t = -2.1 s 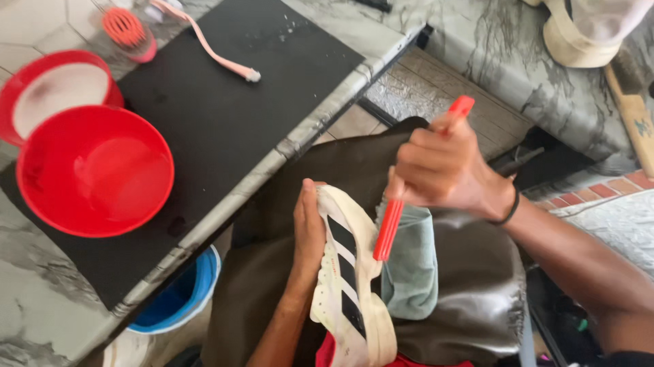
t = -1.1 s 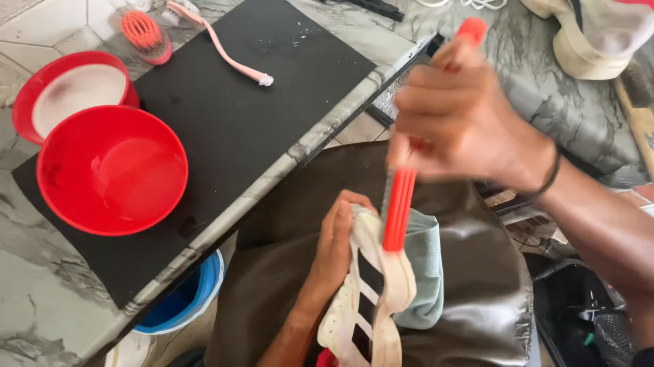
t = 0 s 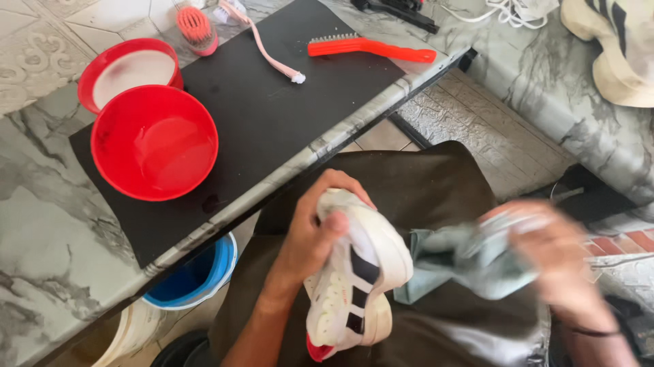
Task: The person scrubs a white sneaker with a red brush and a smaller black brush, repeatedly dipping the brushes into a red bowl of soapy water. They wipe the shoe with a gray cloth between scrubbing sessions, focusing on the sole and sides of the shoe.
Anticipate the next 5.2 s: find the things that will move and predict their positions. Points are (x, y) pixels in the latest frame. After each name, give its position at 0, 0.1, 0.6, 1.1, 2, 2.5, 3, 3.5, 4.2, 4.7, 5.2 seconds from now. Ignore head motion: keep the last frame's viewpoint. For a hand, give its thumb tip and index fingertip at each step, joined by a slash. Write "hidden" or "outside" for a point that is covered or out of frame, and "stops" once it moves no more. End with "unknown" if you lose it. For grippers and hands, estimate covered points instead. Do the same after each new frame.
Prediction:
white sneaker with black stripes: (356, 275) (372, 281) (338, 286) (336, 293) (326, 284) (328, 287) (333, 311) (324, 273) (348, 268) (340, 265) (331, 268)
gray cloth: (475, 260) (529, 261) (393, 271) (367, 244) (385, 269) (384, 261) (362, 266) (444, 242) (442, 286) (427, 275) (427, 275)
left hand: (343, 223)/(364, 208) (375, 230)/(383, 218) (313, 222)/(342, 223) (298, 216)/(333, 221) (269, 211)/(300, 210) (290, 217)/(310, 217) (315, 234)/(336, 228) (251, 148)/(311, 161) (336, 143)/(360, 193) (333, 143)/(387, 161) (316, 142)/(355, 160)
right hand: (502, 243)/(489, 236) (568, 248)/(543, 224) (377, 314)/(366, 268) (385, 263)/(368, 209) (400, 316)/(367, 287) (367, 329)/(356, 282) (356, 296)/(349, 247) (470, 229)/(450, 227) (461, 295)/(437, 287) unknown

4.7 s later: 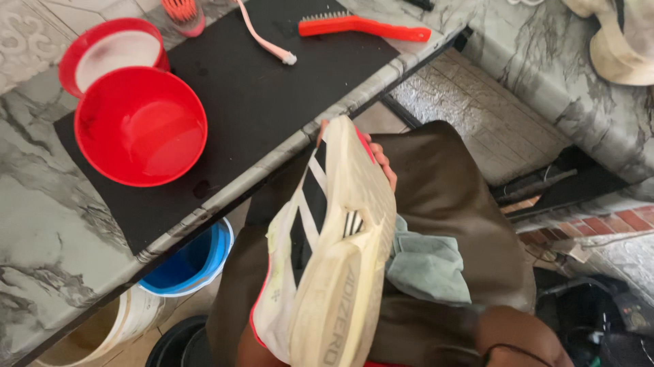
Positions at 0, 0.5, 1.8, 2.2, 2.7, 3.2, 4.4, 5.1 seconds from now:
white sneaker with black stripes: (332, 250) (322, 252) (300, 141) (283, 150) (273, 146) stops
black narrow-handled brush: (405, 2) (405, 2) (405, 2) outside outside outside (337, 15) (337, 15)
left hand: (324, 128)/(378, 144) (306, 126)/(346, 144) (245, 210)/(269, 183) (232, 212)/(264, 193) (221, 198)/(256, 218) (223, 195)/(253, 221) (215, 202)/(254, 185) (221, 194)/(260, 211)

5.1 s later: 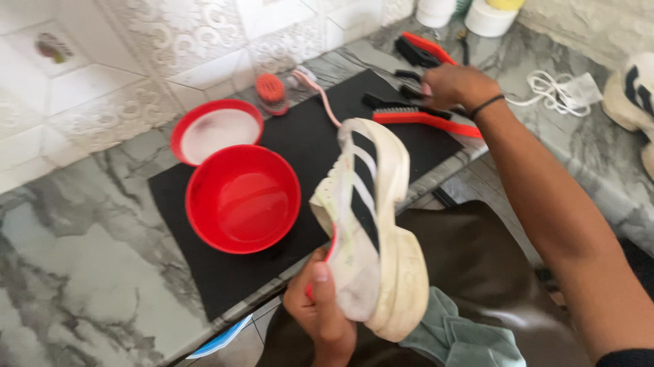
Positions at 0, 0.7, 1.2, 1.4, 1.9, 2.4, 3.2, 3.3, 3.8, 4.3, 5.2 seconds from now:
white sneaker with black stripes: (370, 229) (374, 231) (375, 234) (373, 231) (375, 248) (373, 251) (353, 263) (396, 294) (461, 321) (527, 330) (524, 337)
small black brush: (417, 94) (247, 109) (245, 108) (230, 91) (272, 190) (263, 164) (566, 179) (604, 210) (541, 329) (540, 326) (518, 346)
left hand: (321, 274)/(346, 290) (328, 272)/(334, 304) (331, 271)/(336, 305) (331, 271)/(334, 305) (332, 270)/(337, 306) (326, 273)/(337, 303) (266, 217)/(340, 194) (311, 218)/(367, 237) (422, 254)/(424, 249) (535, 339)/(533, 304) (506, 318)/(524, 312)
right hand: (426, 110)/(430, 104) (265, 104)/(257, 116) (253, 104)/(255, 113) (250, 98)/(252, 95) (288, 193)/(288, 188) (284, 162)/(271, 163) (590, 162)/(565, 186) (633, 190)/(614, 219) (532, 305)/(565, 333) (535, 302)/(562, 333) (523, 309)/(546, 339)

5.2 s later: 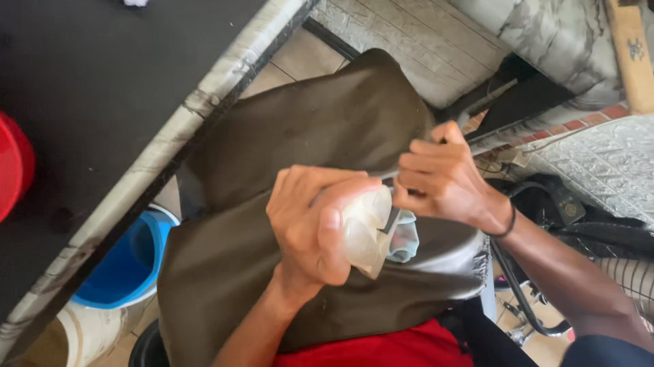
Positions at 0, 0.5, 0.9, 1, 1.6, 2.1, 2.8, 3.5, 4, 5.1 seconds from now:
white sneaker with black stripes: (365, 226) (354, 222) (341, 221) (335, 216) (332, 212) (320, 209) (357, 224) (356, 221) (354, 230) (370, 223)
small black brush: (396, 212) (392, 215) (380, 203) (371, 224) (369, 203) (357, 222) (386, 216) (386, 225) (386, 232) (403, 239)
left hand: (330, 218)/(375, 190) (314, 203)/(360, 182) (287, 191)/(342, 176) (272, 189)/(343, 180) (264, 176)/(336, 173) (249, 168)/(322, 172) (310, 219)/(364, 191) (318, 218)/(353, 182) (338, 239)/(358, 196) (332, 201)/(361, 180)
right hand: (400, 173)/(422, 197) (396, 174)/(408, 201) (387, 185)/(409, 205) (375, 207)/(388, 219) (381, 170)/(403, 185) (357, 206)/(379, 221) (383, 198)/(411, 202) (412, 151)/(431, 172) (397, 192)/(407, 213) (420, 247)/(402, 254)

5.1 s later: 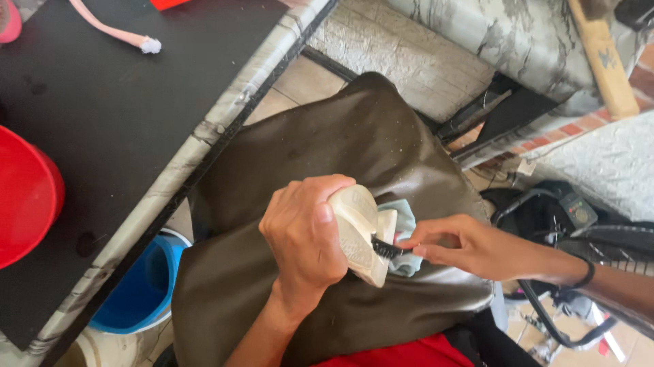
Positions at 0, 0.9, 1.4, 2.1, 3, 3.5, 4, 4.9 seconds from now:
white sneaker with black stripes: (360, 230) (325, 205) (325, 203) (324, 203) (328, 208) (334, 207) (319, 214) (318, 205)
small black brush: (401, 249) (360, 199) (365, 186) (359, 191) (358, 205) (365, 199) (366, 161) (375, 148)
left hand: (322, 211)/(351, 192) (259, 141)/(322, 156) (267, 130)/(326, 159) (264, 132)/(324, 158) (270, 139)/(334, 162) (280, 137)/(343, 157) (253, 142)/(318, 162) (250, 132)/(307, 153)
right hand: (417, 255)/(401, 263) (372, 194)/(374, 195) (370, 188)/(377, 182) (361, 190)/(370, 178) (364, 204)/(380, 201) (369, 195)/(386, 189) (371, 162)/(391, 161) (386, 145)/(398, 138)

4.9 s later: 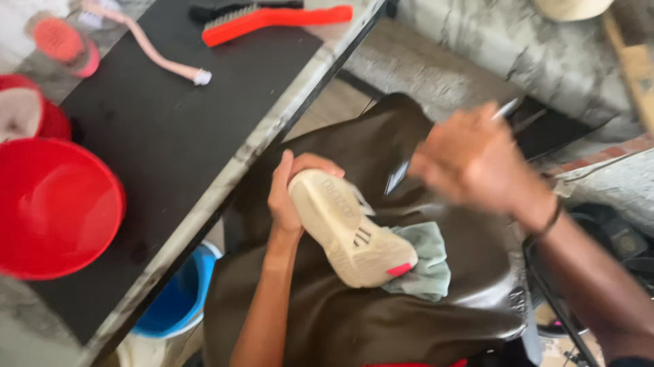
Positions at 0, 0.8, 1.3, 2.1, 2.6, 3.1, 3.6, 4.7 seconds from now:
white sneaker with black stripes: (345, 226) (348, 227) (345, 232) (338, 244) (334, 241) (332, 240) (330, 243) (352, 231)
small black brush: (403, 173) (384, 204) (374, 221) outside outside (16, 208) (63, 206) (395, 194)
left hand: (285, 157)/(336, 176) (280, 161)/(326, 171) (279, 170)/(329, 179) (271, 186)/(312, 190) (273, 188)/(310, 190) (270, 189)/(311, 191) (268, 191)/(309, 193) (265, 187)/(323, 176)
right hand: (414, 171)/(425, 164) (397, 181)/(399, 177) (380, 232)/(381, 224) (23, 87)/(1, 74) (8, 81)/(20, 86) (60, 189)/(50, 189) (99, 188)/(86, 191) (423, 225)/(404, 194)

